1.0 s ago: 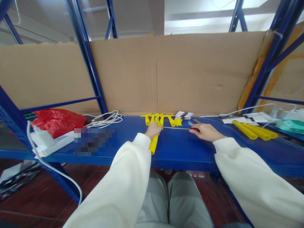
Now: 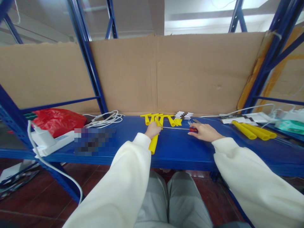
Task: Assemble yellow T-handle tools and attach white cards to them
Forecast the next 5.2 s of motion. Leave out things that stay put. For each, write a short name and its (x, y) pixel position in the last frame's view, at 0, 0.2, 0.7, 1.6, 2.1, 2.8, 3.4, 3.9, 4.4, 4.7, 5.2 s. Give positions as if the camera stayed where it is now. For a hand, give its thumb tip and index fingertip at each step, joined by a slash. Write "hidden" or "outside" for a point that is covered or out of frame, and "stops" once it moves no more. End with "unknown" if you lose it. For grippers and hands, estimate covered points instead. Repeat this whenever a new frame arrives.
left hand: (159, 129)/(161, 129) (159, 129)/(162, 129) (160, 128)/(162, 129) (160, 129)/(162, 129) (160, 129)/(162, 130) (164, 128)/(165, 125) (165, 130)/(164, 123) stops

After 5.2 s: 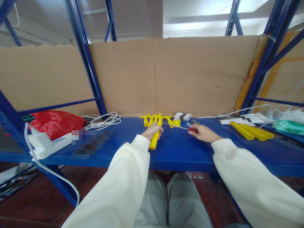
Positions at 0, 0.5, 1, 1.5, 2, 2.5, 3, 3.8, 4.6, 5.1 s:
yellow T-handle tool: (156, 134) (156, 134) (156, 133) (156, 133) (157, 133) (158, 135) (158, 135) (162, 133) stops
left hand: (163, 130)/(163, 124) (163, 130)/(163, 124) (161, 126)/(160, 120) (160, 125)/(157, 118) (163, 128)/(159, 118) (162, 131)/(165, 122) (163, 132)/(166, 122) (166, 134)/(172, 123) stops
right hand: (189, 131)/(190, 132) (189, 130)/(192, 132) (191, 131)/(192, 132) (191, 132)/(192, 132) (193, 126)/(191, 125) (192, 125)/(189, 127) (188, 126)/(189, 127) (187, 128)/(190, 128) (173, 125)/(175, 126) (174, 126)/(175, 127)

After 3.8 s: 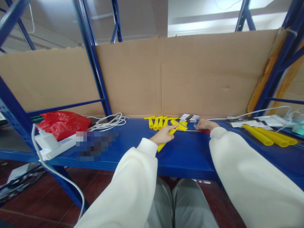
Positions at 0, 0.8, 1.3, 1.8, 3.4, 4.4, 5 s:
left hand: (173, 136)/(179, 125) (172, 136)/(179, 127) (172, 137)/(179, 127) (172, 137)/(180, 128) (174, 123)/(170, 113) (182, 131)/(181, 122) (181, 133)/(181, 124)
right hand: (194, 130)/(197, 130) (180, 126)/(182, 127) (181, 127)/(182, 129) (180, 129)/(181, 127) unknown

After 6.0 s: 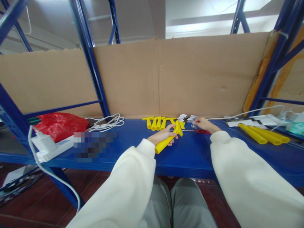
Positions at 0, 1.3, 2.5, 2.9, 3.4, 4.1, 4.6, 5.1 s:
yellow T-handle tool: (169, 139) (167, 137) (163, 132) (163, 132) (163, 133) (162, 135) stops
red-handled screwdriver: (194, 131) (194, 131) (193, 130) (193, 130) (194, 131) (196, 127) (195, 124) (195, 124)
left hand: (178, 134)/(177, 125) (177, 131)/(176, 124) (170, 121)/(165, 117) (168, 124)/(164, 118) (168, 124)/(164, 118) (168, 126)/(164, 120) (168, 130)/(166, 122) (170, 129)/(168, 121)

